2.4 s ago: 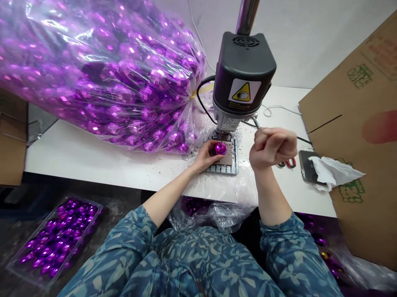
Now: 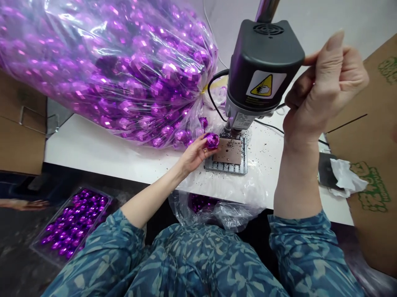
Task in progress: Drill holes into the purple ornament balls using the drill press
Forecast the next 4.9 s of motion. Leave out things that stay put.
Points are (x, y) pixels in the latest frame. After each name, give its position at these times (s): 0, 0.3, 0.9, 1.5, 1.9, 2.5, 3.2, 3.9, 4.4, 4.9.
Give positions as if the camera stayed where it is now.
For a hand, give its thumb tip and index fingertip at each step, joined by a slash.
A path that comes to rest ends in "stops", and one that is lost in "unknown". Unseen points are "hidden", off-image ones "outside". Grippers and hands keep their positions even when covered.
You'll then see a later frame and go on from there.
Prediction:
drill press feed lever: (280, 106) (281, 107) (281, 108) (275, 115) (274, 117) (272, 120) (280, 109) stops
purple ornament ball: (212, 141) (221, 144) (228, 147) (229, 147) (230, 147) (229, 147) (228, 147) hidden hidden hidden
purple ornament ball: (203, 123) (203, 123) (203, 123) (203, 123) (203, 123) (203, 123) (203, 123) (203, 123) (203, 127) (203, 132)
left hand: (208, 139)/(210, 135) (223, 147)/(217, 139) (232, 154)/(226, 142) (232, 155)/(228, 142) (233, 155)/(227, 142) (232, 155)/(227, 142) (232, 154)/(224, 142) (203, 163)/(213, 164) (204, 134)/(210, 124) (206, 133)/(202, 125)
right hand: (364, 30)/(304, 69) (349, 35)/(304, 69) (344, 37)/(306, 70) (345, 80)/(295, 103) (325, 102)/(290, 115) (309, 131)/(284, 125) (375, 39)/(302, 74) (370, 26)/(303, 68) (371, 29)/(305, 66) (364, 18)/(304, 66)

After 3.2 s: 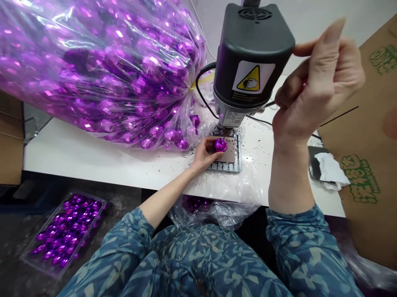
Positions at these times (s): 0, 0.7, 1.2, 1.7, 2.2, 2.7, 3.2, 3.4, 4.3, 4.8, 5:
drill press feed lever: (270, 104) (272, 102) (273, 103) (270, 103) (269, 106) (270, 108) (267, 114) (264, 117) (263, 118) (269, 107) (270, 106)
purple ornament ball: (195, 121) (195, 121) (194, 126) (193, 131) (210, 144) (221, 145) (222, 145) (222, 145) (223, 146) (218, 150) (209, 200)
left hand: (226, 152)/(217, 140) (196, 163)/(206, 164) (197, 132)/(203, 122) (197, 132)/(192, 123) (213, 146)/(204, 141) (223, 152)/(219, 139) (226, 153)/(220, 140) (226, 153)/(220, 140) (226, 153)/(221, 140) (223, 159)/(217, 145) (210, 211)/(217, 203)
right hand: (381, 12)/(293, 63) outside/(294, 57) (375, 0)/(296, 54) outside/(296, 54) (349, 28)/(299, 57) (356, 37)/(297, 59) (332, 74)/(289, 83) (321, 92)/(287, 99) (289, 137)/(269, 130) (349, 27)/(297, 57) (332, 32)/(294, 60)

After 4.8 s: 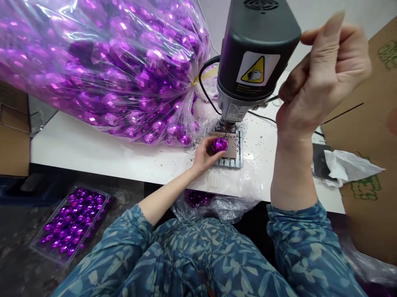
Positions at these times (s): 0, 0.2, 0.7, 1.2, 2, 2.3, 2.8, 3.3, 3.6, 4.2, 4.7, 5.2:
drill press feed lever: (273, 99) (274, 98) (274, 98) (276, 96) (274, 99) (275, 99) (275, 100) (270, 106) (270, 109) (268, 114) (274, 99) (273, 98)
purple ornament ball: (220, 145) (210, 193) hidden hidden hidden hidden hidden hidden hidden hidden hidden hidden
purple ornament ball: hidden hidden hidden (203, 108) (214, 141) (219, 139) (225, 141) (224, 141) (224, 142) (224, 142) (214, 176) hidden
left hand: (224, 154)/(220, 141) (211, 204)/(218, 197) (199, 124)/(209, 120) (205, 118)/(207, 106) (216, 142)/(213, 134) (222, 143)/(216, 133) (228, 148)/(223, 135) (230, 148)/(223, 136) (229, 148)/(223, 135) (229, 149)/(223, 136) (217, 184)/(218, 171) (199, 118)/(204, 115)
right hand: (357, 14)/(303, 48) (339, 20)/(300, 51) (359, 15)/(303, 51) (346, 17)/(303, 51) (359, 24)/(301, 56) (363, 28)/(300, 56) (350, 31)/(298, 56) (327, 78)/(287, 92) (310, 103)/(283, 108) (283, 134)/(270, 124) (336, 33)/(297, 60) (336, 36)/(298, 60)

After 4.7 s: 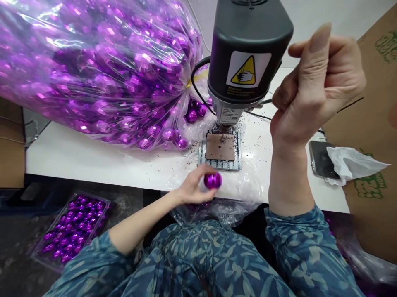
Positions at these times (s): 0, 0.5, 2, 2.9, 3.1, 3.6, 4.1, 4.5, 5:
drill press feed lever: (266, 101) (266, 100) (266, 104) (262, 111) (261, 111) (261, 112) (267, 102) stops
purple ornament ball: hidden hidden (221, 142) (222, 143) (221, 144) (222, 143) (219, 146) (201, 207) hidden
left hand: (215, 188)/(215, 175) (195, 121)/(200, 117) (227, 149)/(218, 138) (227, 150)/(219, 138) (227, 149)/(219, 138) (226, 149)/(219, 137) (223, 152)/(215, 141) (211, 192)/(208, 179) (204, 117)/(203, 110)
right hand: (328, 29)/(289, 59) (329, 32)/(290, 59) (331, 37)/(290, 64) (308, 101)/(282, 103) (301, 114)/(279, 110) (289, 130)/(272, 121) (349, 20)/(290, 58) (355, 6)/(292, 53) (340, 17)/(288, 54)

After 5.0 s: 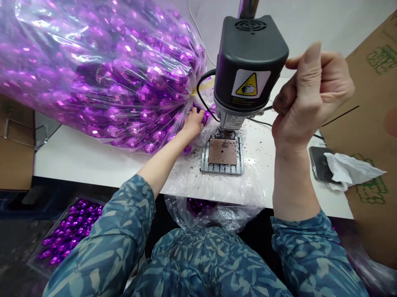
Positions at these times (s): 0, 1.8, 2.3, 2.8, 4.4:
drill press feed lever: (268, 108) hidden hidden hidden (258, 109)
purple ornament ball: (203, 117) (300, 250) hidden hidden hidden
left hand: (207, 122)/(206, 116) (317, 251)/(302, 239) unknown

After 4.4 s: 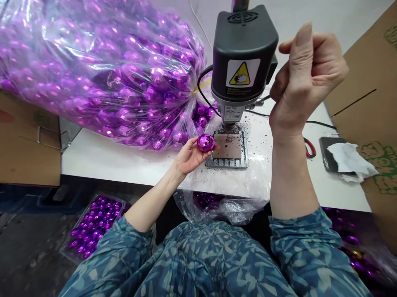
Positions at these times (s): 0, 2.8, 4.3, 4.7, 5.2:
drill press feed lever: (265, 98) hidden (257, 100) stops
purple ornament ball: hidden hidden (211, 145) (217, 139) (220, 138)
left hand: (200, 136)/(210, 138) (214, 150)/(216, 149) (210, 142)/(207, 136) (217, 137)/(212, 136) (223, 139)/(215, 136)
right hand: (309, 25)/(280, 56) (288, 49)/(269, 59) (292, 34)/(269, 58) (287, 38)/(267, 59) (288, 40)/(265, 62)

